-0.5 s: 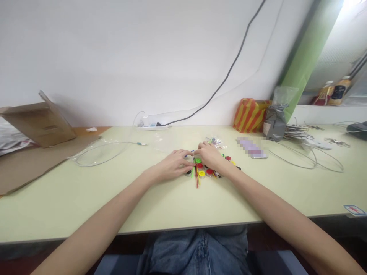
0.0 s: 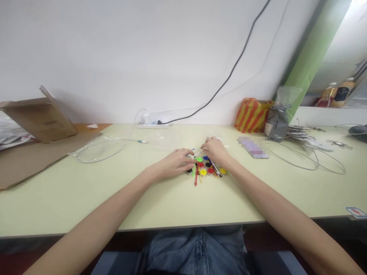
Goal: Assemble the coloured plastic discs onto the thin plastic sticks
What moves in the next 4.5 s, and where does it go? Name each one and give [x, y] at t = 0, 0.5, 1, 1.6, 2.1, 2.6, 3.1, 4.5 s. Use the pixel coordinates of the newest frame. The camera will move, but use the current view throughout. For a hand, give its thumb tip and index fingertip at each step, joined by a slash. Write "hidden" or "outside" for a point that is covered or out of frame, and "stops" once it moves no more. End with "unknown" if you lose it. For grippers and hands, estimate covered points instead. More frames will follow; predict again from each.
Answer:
white plastic stick: [198, 153] [196, 153] [186, 150] [186, 156] stops
left hand: [194, 165]/[199, 166] [190, 163]/[193, 162] [187, 151]/[187, 151] [185, 157]/[174, 164] [185, 160]/[170, 165] [184, 163]/[172, 168] [185, 157]/[172, 163] [185, 157]/[177, 165]
right hand: [204, 149]/[202, 151] [202, 149]/[201, 151] [198, 152]/[188, 151] [192, 155]/[190, 151] [192, 158]/[191, 155] [193, 159]/[190, 157] [192, 155]/[188, 154] [192, 154]/[187, 159]

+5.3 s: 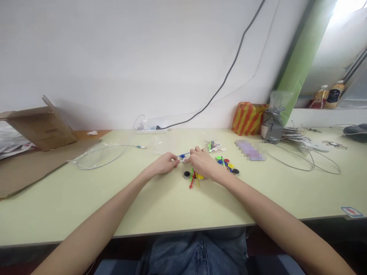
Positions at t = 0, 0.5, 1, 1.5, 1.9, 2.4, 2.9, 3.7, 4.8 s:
red plastic stick: [192, 181] [192, 181] [192, 181] [192, 181] [192, 181] [192, 181] [192, 181] [192, 181] [189, 173]
left hand: [182, 162]/[176, 168] [180, 161]/[178, 163] [191, 174]/[189, 171] [185, 167]/[186, 170] [186, 169]/[190, 173] [185, 171]/[193, 176] [183, 171]/[188, 177] [182, 170]/[185, 177] [180, 170]/[177, 176]
right hand: [195, 161]/[185, 163] [195, 160]/[184, 160] [194, 157]/[188, 159] [195, 164]/[193, 167] [195, 162]/[192, 165] [195, 165]/[194, 167] [193, 166]/[194, 168] [193, 165]/[195, 169] [193, 165]/[192, 168]

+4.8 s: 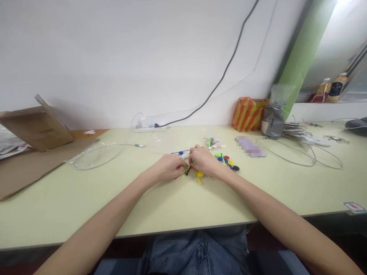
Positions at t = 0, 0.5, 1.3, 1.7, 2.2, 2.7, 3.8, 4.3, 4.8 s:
black plastic stick: [189, 169] [188, 164] [195, 152] [189, 154] [185, 151] [183, 154] [182, 161] stops
left hand: [179, 168]/[176, 174] [181, 166]/[182, 175] [188, 163]/[178, 173] [187, 154]/[184, 153] [183, 153]/[179, 160] [179, 155]/[169, 161] [180, 162]/[167, 166] stops
right hand: [193, 163]/[191, 166] [191, 158]/[190, 162] [202, 145]/[199, 148] [195, 147]/[194, 150] [190, 148]/[190, 152] [187, 154]/[192, 158] [189, 161]/[197, 162] [189, 162]/[196, 163] [190, 163]/[196, 165]

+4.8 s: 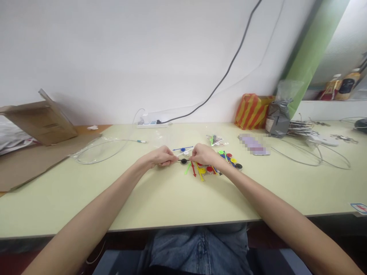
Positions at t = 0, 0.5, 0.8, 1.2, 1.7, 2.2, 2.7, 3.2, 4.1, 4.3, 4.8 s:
black plastic stick: [184, 159] [183, 155] [183, 154] [183, 155] [186, 156] [183, 151] [185, 149] stops
black plastic disc: [184, 161] [184, 156] [184, 155] [183, 155] [185, 158] [181, 154] hidden hidden hidden [181, 155] hidden
green plastic stick: [188, 168] [188, 168] [188, 168] [188, 168] [188, 168] [188, 168] [188, 168] [184, 170] [184, 153] [183, 151] [185, 150]
left hand: [181, 161]/[168, 164] [182, 156]/[169, 162] [181, 155]/[171, 162] [183, 158]/[173, 165] [184, 156]/[177, 165] [181, 155]/[170, 165] [183, 152]/[177, 160] [186, 164]/[192, 168] [181, 156]/[182, 161] [180, 151]/[182, 155] [190, 149]/[188, 151]
right hand: [192, 160]/[197, 162] [192, 153]/[196, 159] [192, 149]/[195, 155] [192, 152]/[193, 152] [197, 149]/[192, 139] [199, 148]/[195, 148] [200, 162]/[198, 166] [198, 164]/[199, 169] [200, 148]/[194, 149] [197, 150]/[186, 143] [196, 148]/[194, 153]

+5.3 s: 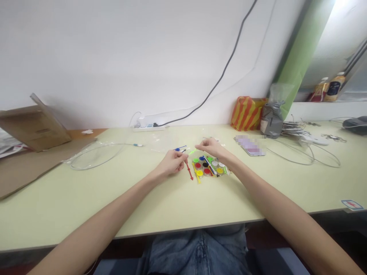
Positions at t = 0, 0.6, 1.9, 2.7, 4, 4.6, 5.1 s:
green plastic stick: [192, 153] [194, 152] [194, 160] [192, 152] [188, 154] stops
green plastic disc: [196, 160] [196, 160] [196, 160] [192, 153] [189, 155] stops
red plastic stick: [189, 170] [189, 170] [189, 170] [189, 170] [189, 170] [189, 171] [181, 170]
left hand: [190, 155]/[187, 165] [189, 155]/[188, 163] [190, 166]/[187, 171] [187, 156]/[182, 163] [187, 159]/[191, 161] [184, 156]/[187, 156] [181, 152]/[183, 153]
right hand: [195, 145]/[201, 151] [196, 145]/[205, 153] [201, 155]/[206, 158] [198, 146]/[200, 151] [193, 173]/[196, 176] [194, 169]/[198, 173] [193, 165]/[194, 168]

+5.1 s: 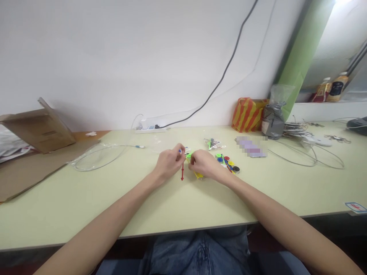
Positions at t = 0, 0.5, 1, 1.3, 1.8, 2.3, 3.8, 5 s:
yellow plastic stick: [196, 172] [197, 152] [201, 168] [200, 170] [200, 172] [196, 169] [189, 170] [186, 154]
yellow plastic disc: [200, 175] [200, 175] [200, 175] [200, 175] [200, 175] [196, 172] [191, 173] [191, 155]
left hand: [182, 154]/[184, 154] [200, 159]/[192, 170] [199, 168]/[185, 176] [198, 169]/[184, 176] [196, 172]/[183, 179] [194, 172]/[181, 179] [188, 169]/[174, 171] [182, 147]/[179, 159]
right hand: [194, 166]/[195, 169] [198, 152]/[199, 153] [207, 170]/[218, 169] [208, 173]/[216, 175] [209, 176]/[217, 176] [202, 170]/[213, 171] [195, 171]/[205, 173] [193, 154]/[193, 155]

